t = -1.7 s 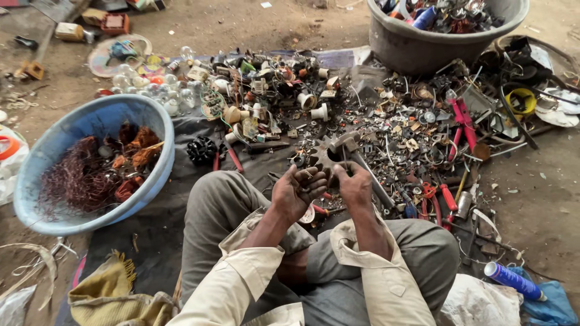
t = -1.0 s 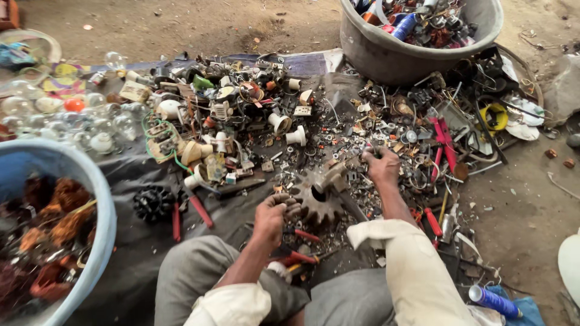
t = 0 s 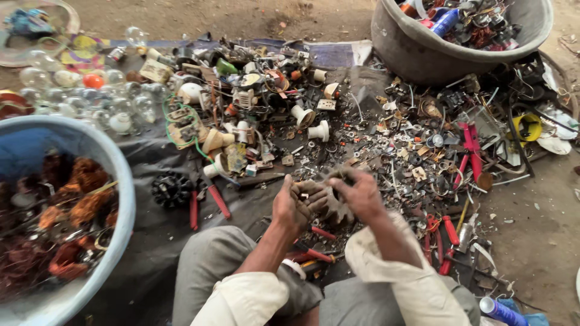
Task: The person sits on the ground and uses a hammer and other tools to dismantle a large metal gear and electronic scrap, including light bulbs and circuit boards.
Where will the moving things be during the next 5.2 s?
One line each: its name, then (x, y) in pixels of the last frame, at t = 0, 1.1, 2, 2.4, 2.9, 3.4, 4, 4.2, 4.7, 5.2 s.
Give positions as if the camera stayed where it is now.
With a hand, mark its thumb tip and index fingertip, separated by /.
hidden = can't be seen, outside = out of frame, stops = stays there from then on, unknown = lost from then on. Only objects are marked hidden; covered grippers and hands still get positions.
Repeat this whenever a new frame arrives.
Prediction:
metal hammer: (344, 177) (344, 177) (344, 177) (344, 177) (344, 177) (344, 177) (364, 198) (369, 202) (366, 196) (362, 201)
pliers with red and black handles: (316, 245) (316, 245) (310, 247) (303, 244) (305, 243) (310, 241) (314, 248) stops
round white and silver bulb part: (293, 269) (304, 258) hidden hidden hidden hidden hidden hidden hidden hidden
small electrical scrap piece: hidden hidden hidden hidden hidden hidden (309, 199) (312, 199) (324, 194) (327, 197)
left hand: (287, 178)/(312, 184) (263, 261)/(262, 246) (242, 147)/(238, 141) (242, 138)/(245, 143) (259, 142)/(257, 148) (245, 126)/(242, 131) (309, 193)/(311, 194) (312, 197)/(313, 198) (322, 195)/(320, 197) (324, 201)/(322, 201)
right hand: (339, 179)/(337, 179) (317, 267)/(318, 260) (318, 234)/(312, 239) (307, 239)/(304, 241) (306, 243)/(303, 244) (309, 243)/(310, 236) (374, 232)/(385, 224) (367, 228)/(377, 234) (365, 214)/(376, 223) (358, 219)/(371, 216)

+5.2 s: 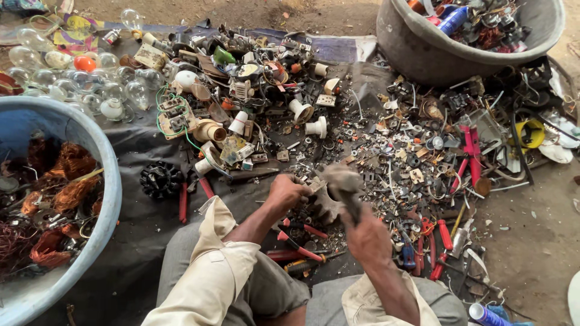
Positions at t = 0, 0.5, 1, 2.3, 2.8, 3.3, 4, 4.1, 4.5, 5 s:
left hand: (310, 191)/(307, 191) (308, 193)/(301, 181) (310, 192)/(299, 176) (309, 196)/(299, 176) (310, 195)/(300, 176) (309, 194)/(301, 178) (309, 182)/(307, 181) (306, 180)/(307, 177) (309, 186)/(307, 182) (310, 188)/(307, 185)
right hand: (343, 210)/(356, 207) (345, 212)/(355, 215) (347, 212)/(360, 208) (348, 213)/(357, 208) (340, 213)/(354, 216) (349, 207)/(358, 212) (344, 209)/(350, 216) (344, 209)/(349, 216) (351, 215)/(356, 210) (356, 215)/(362, 205)

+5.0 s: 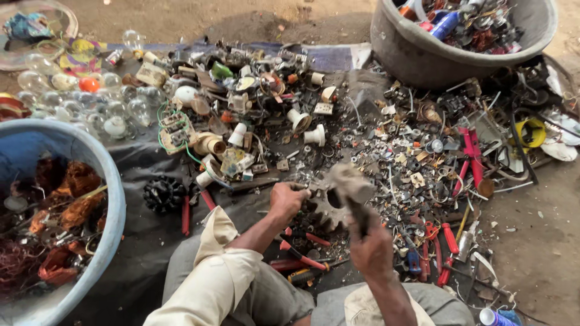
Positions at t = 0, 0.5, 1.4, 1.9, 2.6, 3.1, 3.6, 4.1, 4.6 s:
metal hammer: (353, 197) (344, 197) (345, 196) (341, 198) (350, 199) (354, 205) stops
small electrical scrap piece: (312, 191) (312, 194) (312, 192) (312, 191) (310, 186) (329, 213) (339, 217) (332, 212) (310, 198)
left hand: (308, 194)/(306, 191) (308, 194)/(307, 191) (308, 193)/(308, 188) (305, 192)/(307, 186) (306, 188)/(310, 182) (326, 214)/(330, 205) (334, 235)/(339, 226) (326, 218)/(325, 214) (314, 202)/(308, 192)
right hand: (352, 219)/(358, 209) (344, 219)/(352, 218) (344, 217)/(353, 217) (342, 217)/(348, 215) (349, 211)/(346, 222) (332, 218)/(327, 210) (350, 205)/(338, 209) (346, 202)/(329, 207) (348, 204)/(342, 203)

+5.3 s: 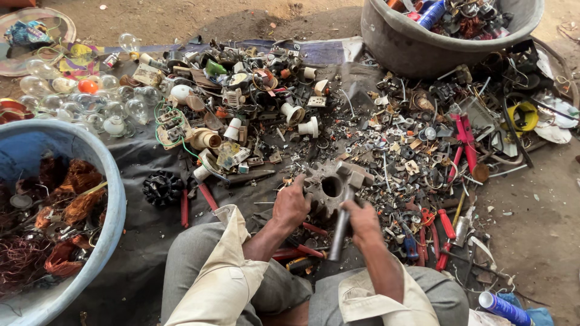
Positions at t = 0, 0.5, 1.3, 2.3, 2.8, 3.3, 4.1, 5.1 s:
metal hammer: (348, 193) (346, 184) (338, 182) (362, 185) (371, 186) (375, 182) (366, 175) (360, 179)
dark round socket piece: hidden hidden hidden hidden hidden (300, 172) (317, 173) (322, 173)
left hand: (311, 196)/(302, 175) (299, 197)/(294, 167) (304, 186)/(301, 186) (283, 218)/(272, 210) (272, 230)/(264, 214) (304, 169)/(308, 163) (325, 177)/(330, 169) (317, 182)/(322, 172)
right hand: (342, 202)/(348, 198) (347, 211)/(359, 193) (335, 204)/(354, 188) (354, 195)/(349, 196) (360, 196)/(355, 195) (366, 195)/(357, 200) (361, 195)/(352, 195) (359, 213)/(369, 196)

